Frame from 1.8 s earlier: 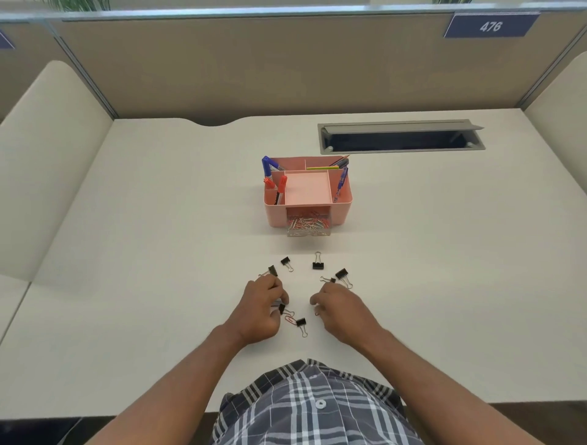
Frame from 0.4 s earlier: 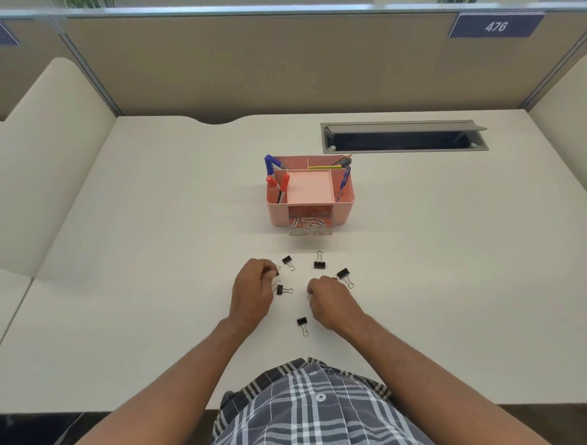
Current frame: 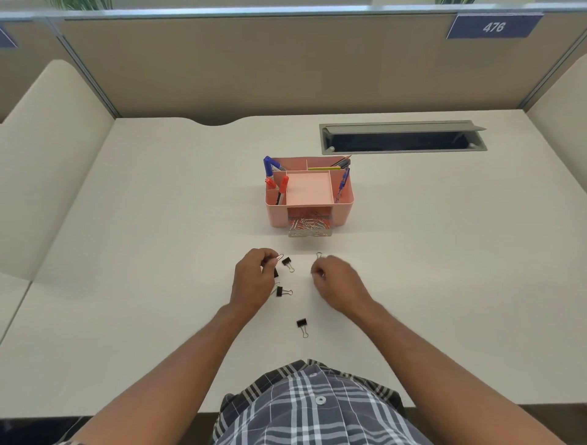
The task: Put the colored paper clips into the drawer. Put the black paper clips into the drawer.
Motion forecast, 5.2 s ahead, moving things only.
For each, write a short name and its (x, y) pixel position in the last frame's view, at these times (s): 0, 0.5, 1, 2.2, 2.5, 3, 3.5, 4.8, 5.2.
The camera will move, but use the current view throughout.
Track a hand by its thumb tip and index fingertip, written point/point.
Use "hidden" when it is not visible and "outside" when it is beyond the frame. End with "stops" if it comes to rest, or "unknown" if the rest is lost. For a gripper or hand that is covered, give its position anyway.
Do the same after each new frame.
clear upper drawer: (310, 227) (310, 227) (310, 227) (310, 227) (310, 227) (310, 226) (310, 216) (309, 211) (309, 211)
clear lower drawer: hidden hidden hidden hidden hidden hidden hidden (305, 219) (309, 234)
pale paper clip: (273, 291) (273, 291) (272, 289) (303, 216) hidden hidden hidden hidden hidden
left hand: (272, 261)/(276, 258) (298, 221)/(304, 217) (261, 300)/(265, 291) (296, 217)/(301, 216) (287, 222)/(294, 216) (294, 233)/(257, 195) (294, 218)/(280, 192) (267, 246)/(275, 236) (274, 254)/(280, 247)
right hand: (320, 274)/(315, 277) (325, 215)/(316, 212) (335, 256)/(328, 253) (314, 292)/(313, 298) (314, 288)/(309, 291) (331, 235)/(352, 202) (329, 217)/(341, 195) (319, 235)/(311, 217) (323, 257)/(312, 242)

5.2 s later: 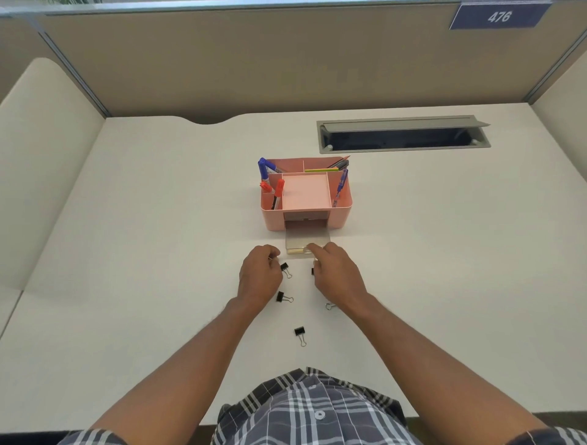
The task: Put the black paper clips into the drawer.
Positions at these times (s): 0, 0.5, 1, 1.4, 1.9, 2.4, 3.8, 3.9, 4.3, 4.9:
black binder clip: (284, 267) (284, 268) (289, 272) (288, 272) (289, 242) hidden hidden hidden hidden hidden
black binder clip: (313, 272) (313, 272) (317, 271) (319, 272) (321, 243) (317, 240) hidden hidden hidden hidden
black binder clip: (342, 281) (342, 281) (342, 281) (342, 281) (342, 281) (342, 281) (314, 232) (314, 231) (309, 234) (309, 234)
black binder clip: (274, 281) (274, 281) (274, 281) (274, 281) (274, 281) (274, 281) (302, 235) (303, 235) (303, 244) (303, 244)
black binder clip: (281, 297) (281, 297) (281, 297) (281, 297) (281, 297) (281, 297) (281, 297) (281, 297) (281, 297) (288, 286)
black binder clip: (328, 291) (328, 291) (328, 291) (328, 291) (328, 291) (328, 291) (328, 291) (328, 291) (328, 291) (320, 280)
left hand: (270, 260)/(277, 252) (288, 273)/(285, 260) (279, 273)/(289, 268) (285, 274)/(290, 266) (295, 246)/(289, 242) (303, 239)/(302, 233) (301, 242)/(302, 234) (302, 242)/(304, 234) (273, 288)/(286, 276) (284, 291)/(285, 283)
right hand: (321, 262)/(309, 247) (329, 268)/(332, 263) (317, 274)/(323, 270) (321, 275)/(324, 272) (323, 250)/(322, 241) (323, 241)/(316, 236) (317, 234)/(315, 232) (316, 232)/(312, 230) (322, 265)/(316, 264) (323, 277)/(320, 272)

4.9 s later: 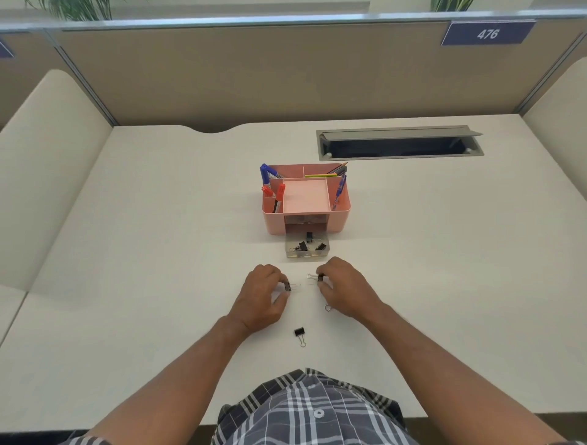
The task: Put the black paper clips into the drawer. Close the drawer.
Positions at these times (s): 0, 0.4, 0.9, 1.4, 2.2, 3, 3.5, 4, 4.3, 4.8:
clear lower drawer: (307, 244) (307, 244) (307, 244) (307, 244) (307, 244) (307, 244) (307, 244) (307, 244) (306, 241) (306, 226)
black binder clip: (288, 286) (296, 237) (290, 237) (290, 237) (290, 237) hidden hidden hidden hidden hidden
black binder clip: (319, 277) (318, 237) hidden hidden hidden hidden hidden hidden hidden hidden
black binder clip: (329, 307) (329, 307) (329, 307) (340, 305) (340, 303) (323, 238) hidden hidden hidden hidden
black binder clip: (300, 333) (300, 333) (300, 333) (302, 332) (299, 299) (304, 238) hidden hidden hidden hidden
left hand: (284, 292)/(285, 284) (297, 244)/(294, 236) (284, 292)/(302, 280) (294, 333)/(305, 326) (298, 302)/(301, 295) (300, 244)/(304, 236) (304, 237)/(308, 224) (277, 260)/(264, 225) (293, 250)/(275, 217) (290, 226)/(275, 205)
right hand: (322, 279)/(319, 274) (319, 240)/(318, 233) (335, 267)/(328, 264) (345, 303)/(332, 289) (338, 298)/(330, 289) (331, 237)/(320, 238) (324, 232)/(314, 232) (349, 253)/(352, 222) (318, 250)/(348, 210) (321, 226)/(339, 209)

